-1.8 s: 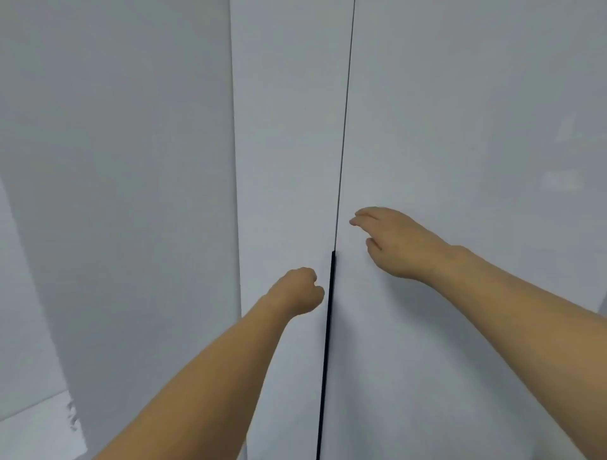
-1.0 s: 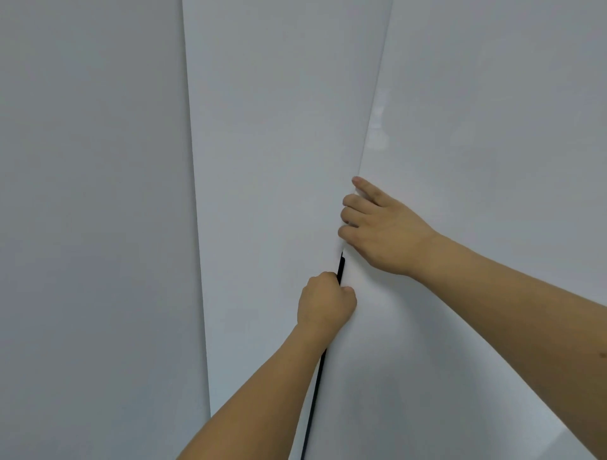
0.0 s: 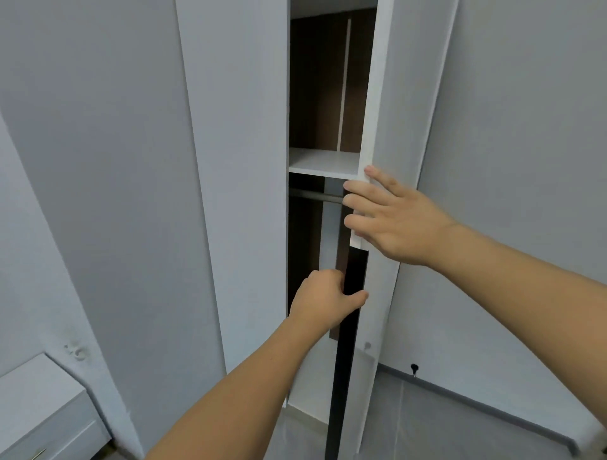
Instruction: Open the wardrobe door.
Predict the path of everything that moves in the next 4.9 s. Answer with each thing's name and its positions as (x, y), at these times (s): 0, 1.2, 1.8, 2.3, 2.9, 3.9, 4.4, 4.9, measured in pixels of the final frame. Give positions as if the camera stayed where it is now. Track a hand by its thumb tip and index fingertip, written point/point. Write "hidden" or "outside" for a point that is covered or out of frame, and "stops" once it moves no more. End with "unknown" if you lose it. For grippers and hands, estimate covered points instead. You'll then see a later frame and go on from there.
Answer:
white wardrobe door with black handle: (387, 228) (392, 186) hidden hidden hidden hidden hidden hidden
plain white wardrobe door: (247, 218) (247, 218) (246, 167) (213, 171) (147, 171) (129, 170) (104, 198) (104, 198)
left hand: (365, 289)/(341, 297) (272, 220)/(285, 205) (274, 222)/(292, 206) (224, 241)/(233, 230) (123, 220)/(130, 217) (103, 212)/(117, 201) outside outside
right hand: (363, 226)/(361, 220) (292, 165)/(299, 158) (285, 136)/(283, 143) (220, 139)/(230, 150) (99, 145)/(113, 108) (119, 164)/(122, 140) (5, 216)/outside outside

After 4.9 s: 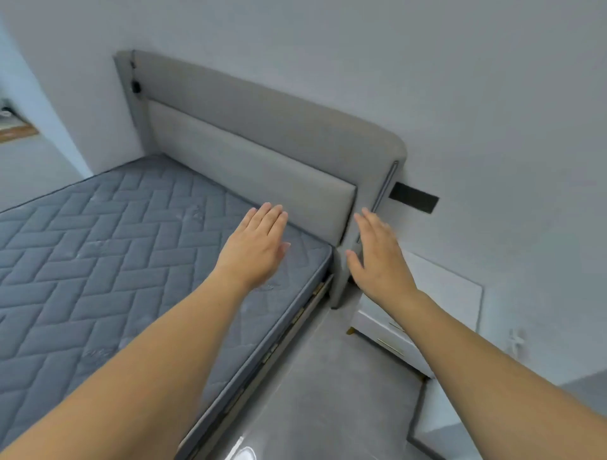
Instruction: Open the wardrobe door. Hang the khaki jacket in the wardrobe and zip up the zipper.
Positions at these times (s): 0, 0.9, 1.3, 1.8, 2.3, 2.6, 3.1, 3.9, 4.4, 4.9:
left hand: (286, 240)/(281, 209) outside outside outside outside outside outside outside outside outside
right hand: (350, 248)/(358, 213) outside outside outside outside outside outside outside outside/(38, 431) outside

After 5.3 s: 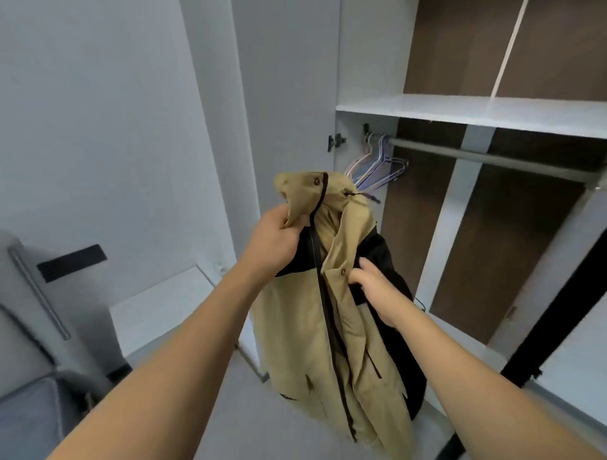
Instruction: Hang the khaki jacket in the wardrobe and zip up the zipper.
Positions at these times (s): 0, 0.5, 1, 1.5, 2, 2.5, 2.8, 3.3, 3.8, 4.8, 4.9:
khaki jacket with black sleeves: (332, 318) (325, 237) (349, 225) (388, 220) (407, 195) (415, 207) (416, 223) (430, 232) (420, 217) (422, 237) (407, 231)
purple hanger: (382, 171) (382, 171) (382, 171) (382, 171) (377, 171) (378, 164) (377, 167) (394, 172) (409, 173) (447, 176) (450, 180)
left hand: (301, 213)/(306, 226) (353, 163)/(359, 166) (359, 165)/(365, 164) (366, 205)/(369, 207) (367, 172)/(369, 172) (377, 158)/(375, 161) (376, 164)/(367, 168) (392, 163)/(380, 170) (405, 167)/(398, 178) (387, 195)/(394, 199) (380, 176)/(385, 183)
right hand: (339, 274)/(349, 254) (323, 277)/(357, 234) (399, 232)/(391, 234) (422, 175)/(425, 167) (440, 168)/(437, 167) (449, 170)/(450, 170) (449, 182)/(445, 179) (453, 171)/(456, 176) (440, 167)/(444, 162) (460, 177)/(464, 183) (464, 187)/(465, 192)

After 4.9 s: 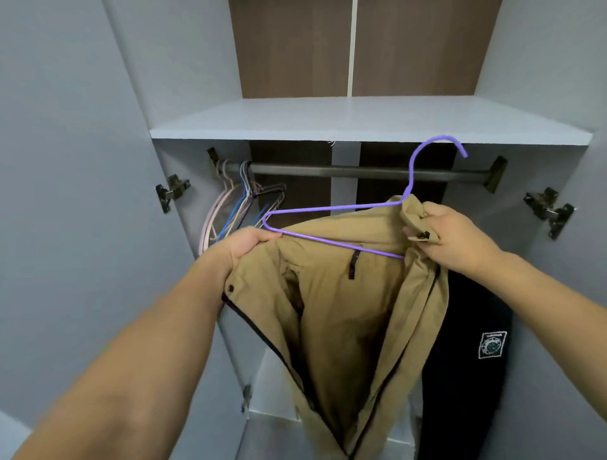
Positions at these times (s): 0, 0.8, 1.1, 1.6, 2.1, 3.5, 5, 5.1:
khaki jacket with black sleeves: (360, 327) (319, 309) (330, 311) (306, 294) (280, 274) (288, 273) (287, 280) (288, 287)
purple hanger: (384, 226) (332, 239) (328, 233) (295, 209) (280, 197) (291, 216) hidden hidden
left hand: (276, 240)/(288, 249) (240, 209)/(240, 222) (280, 202)/(290, 206) (267, 199)/(262, 211) (258, 194)/(260, 197) (279, 215)/(272, 205) (295, 345)/(298, 346) (292, 350)/(294, 348)
right hand: (413, 235)/(417, 243) (364, 240)/(357, 240) (342, 228)/(334, 219) (307, 203)/(311, 208) (292, 189)/(296, 203) (301, 238)/(301, 232) (313, 337)/(315, 334) (311, 341)/(313, 338)

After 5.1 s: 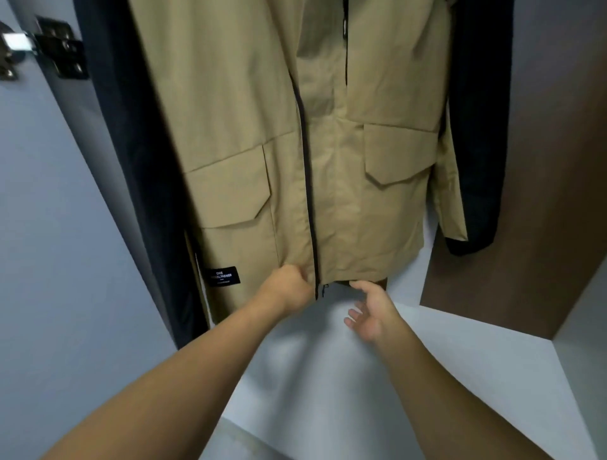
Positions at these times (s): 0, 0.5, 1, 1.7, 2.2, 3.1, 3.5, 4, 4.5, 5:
khaki jacket with black sleeves: (303, 128) (299, 158) (309, 168) (308, 170) (306, 183) (318, 206) (306, 208) (307, 210) stops
left hand: (297, 284)/(304, 286) (295, 281)/(300, 283) (353, 235)/(345, 242) (356, 252)/(350, 232) (318, 341)/(321, 335) (327, 307)/(330, 325) (317, 307)/(319, 312) (319, 311)/(311, 308) (318, 308)/(302, 298) (322, 311)/(311, 305)
right hand: (346, 285)/(353, 287) (330, 274)/(327, 275) (365, 302)/(364, 299) (363, 330)/(358, 311) (358, 306)/(361, 318) (351, 321)/(347, 314) (342, 320)/(341, 315) (339, 320)/(336, 313) (337, 318)/(334, 313) (342, 318)/(344, 317)

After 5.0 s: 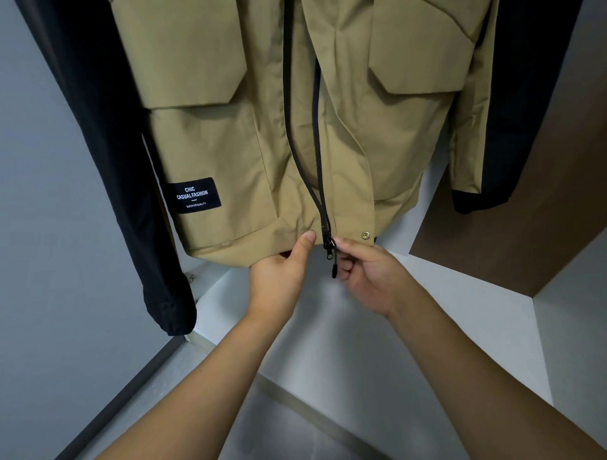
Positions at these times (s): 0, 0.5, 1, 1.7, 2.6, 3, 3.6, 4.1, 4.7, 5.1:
khaki jacket with black sleeves: (303, 114) (301, 116) (301, 120) (304, 118) (304, 95) (297, 97) (304, 90) (302, 84) (306, 83) (308, 87)
left hand: (309, 230)/(298, 226) (310, 237)/(312, 230) (307, 233)/(302, 230) (308, 246)/(309, 265) (341, 208)/(336, 210) (331, 209)/(323, 216) (339, 226)/(328, 226) (333, 210)/(328, 219) (345, 199)/(333, 217) (335, 189)/(322, 197)
right hand: (330, 240)/(333, 240) (324, 232)/(325, 229) (321, 233)/(323, 231) (317, 236)/(318, 239) (340, 220)/(344, 226) (335, 221)/(335, 223) (345, 216)/(343, 221) (347, 214)/(345, 217) (342, 218)/(336, 229) (344, 219)/(340, 232)

